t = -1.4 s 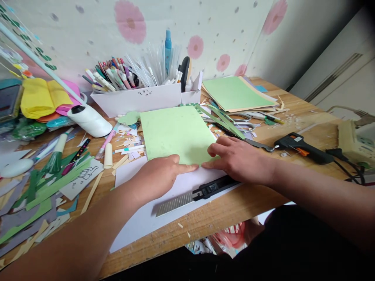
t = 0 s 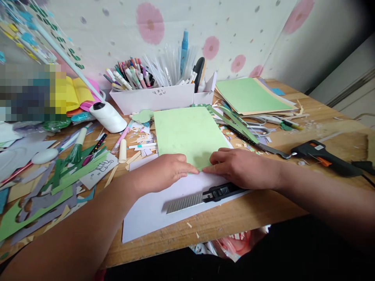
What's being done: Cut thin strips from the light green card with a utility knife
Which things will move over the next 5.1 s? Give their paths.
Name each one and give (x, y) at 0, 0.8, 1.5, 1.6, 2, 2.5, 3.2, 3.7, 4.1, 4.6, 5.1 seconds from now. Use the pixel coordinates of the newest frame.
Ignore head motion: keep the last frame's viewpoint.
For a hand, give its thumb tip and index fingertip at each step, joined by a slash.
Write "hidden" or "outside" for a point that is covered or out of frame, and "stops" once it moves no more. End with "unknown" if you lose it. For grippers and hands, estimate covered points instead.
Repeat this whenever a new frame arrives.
black utility knife: (213, 194) (213, 194) (213, 194) (213, 194) (213, 194) (213, 194) (213, 194) (213, 194) (213, 194) (214, 192) (229, 174)
left hand: (185, 173)/(199, 174) (156, 176)/(176, 179) (170, 174)/(188, 170) (187, 176)/(197, 171) (184, 174)/(193, 176) (143, 181)/(168, 184) (182, 169)/(199, 172) (172, 166)/(195, 174) (143, 176)/(168, 182) (180, 174)/(179, 172) (175, 165)/(182, 161)
right hand: (218, 172)/(205, 176) (223, 170)/(203, 175) (220, 172)/(203, 175) (219, 172)/(203, 176) (221, 171)/(204, 175) (221, 172)/(204, 176) (219, 172)/(206, 174) (249, 165)/(234, 164) (249, 165)/(235, 164) (232, 198)/(219, 187) (246, 181)/(224, 168)

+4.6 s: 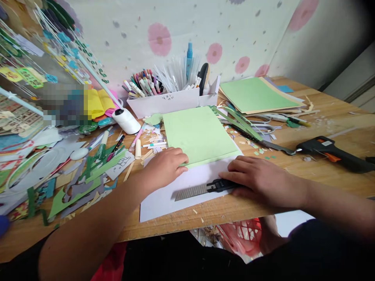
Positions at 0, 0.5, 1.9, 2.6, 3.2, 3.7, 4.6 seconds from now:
black utility knife: (218, 185) (231, 169) (232, 173) (231, 174) (231, 172) (236, 169) (229, 170)
left hand: (187, 169)/(185, 168) (182, 161)/(188, 158) (182, 158)/(188, 156) (182, 158)/(188, 156) (182, 159)/(188, 156) (187, 169)/(193, 169) (178, 163)/(177, 169)
right hand: (233, 190)/(222, 180) (247, 175)/(226, 163) (248, 177)/(225, 166) (245, 178)/(225, 166) (255, 177)/(226, 166) (250, 174)/(231, 162) (243, 176)/(224, 163)

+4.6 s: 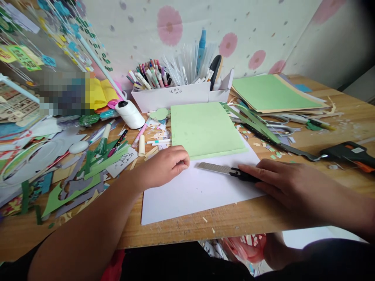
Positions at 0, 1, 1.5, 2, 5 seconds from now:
black utility knife: (243, 174) (234, 175) (236, 182) (243, 182) (256, 170)
left hand: (187, 163)/(185, 169) (181, 161)/(182, 167) (182, 162)/(183, 167) (190, 164)/(192, 167) (199, 165)/(205, 166)
right hand: (260, 182)/(238, 166) (256, 177)/(229, 168) (262, 191)/(231, 176) (263, 187)/(237, 175) (275, 177)/(251, 162)

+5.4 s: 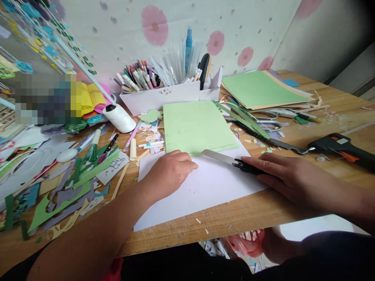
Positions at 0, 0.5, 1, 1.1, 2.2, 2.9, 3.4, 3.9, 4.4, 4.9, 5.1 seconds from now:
black utility knife: (246, 166) (240, 170) (242, 175) (242, 175) (242, 179) (254, 164) (246, 168) (248, 179) (248, 185) (247, 196) (244, 210)
left hand: (190, 167)/(198, 169) (187, 164)/(188, 165) (187, 165)/(186, 166) (186, 166)/(186, 166) (186, 165)/(188, 166) (192, 164)/(197, 167) (194, 165)/(194, 172) (187, 177)/(185, 182) (185, 175)/(185, 181) stops
right hand: (262, 175)/(241, 159) (261, 177)/(238, 164) (262, 180)/(236, 168) (264, 180)/(238, 169) (260, 185)/(237, 172) (274, 169)/(251, 158) (262, 178)/(243, 159) (268, 186)/(243, 172) (268, 192)/(241, 178) (269, 209)/(239, 187) (263, 225)/(238, 201)

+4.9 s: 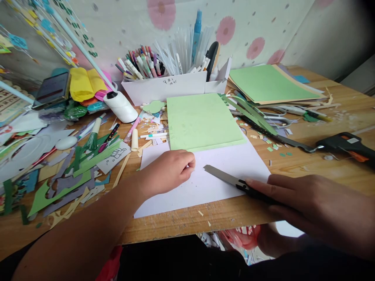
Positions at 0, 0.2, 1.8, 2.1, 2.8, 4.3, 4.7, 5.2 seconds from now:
black utility knife: (251, 190) (247, 204) (251, 210) (251, 211) (251, 213) hidden hidden hidden
left hand: (187, 167)/(188, 173) (187, 167)/(188, 173) (187, 182)/(186, 186) (186, 183)/(185, 184) (189, 180)/(185, 184) (184, 177)/(197, 178) (193, 184)/(199, 188) (191, 179)/(186, 187)
right hand: (273, 204)/(243, 182) (267, 220)/(242, 196) (276, 226)/(245, 203) unknown

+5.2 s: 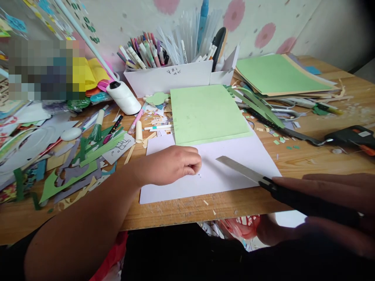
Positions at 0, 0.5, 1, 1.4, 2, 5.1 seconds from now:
black utility knife: hidden (247, 197) (247, 201) (253, 197) (247, 201) (272, 176)
left hand: (196, 169)/(192, 177) (187, 166)/(187, 173) (187, 165)/(187, 170) (186, 165)/(187, 169) (187, 165)/(188, 170) (197, 175)/(194, 179)

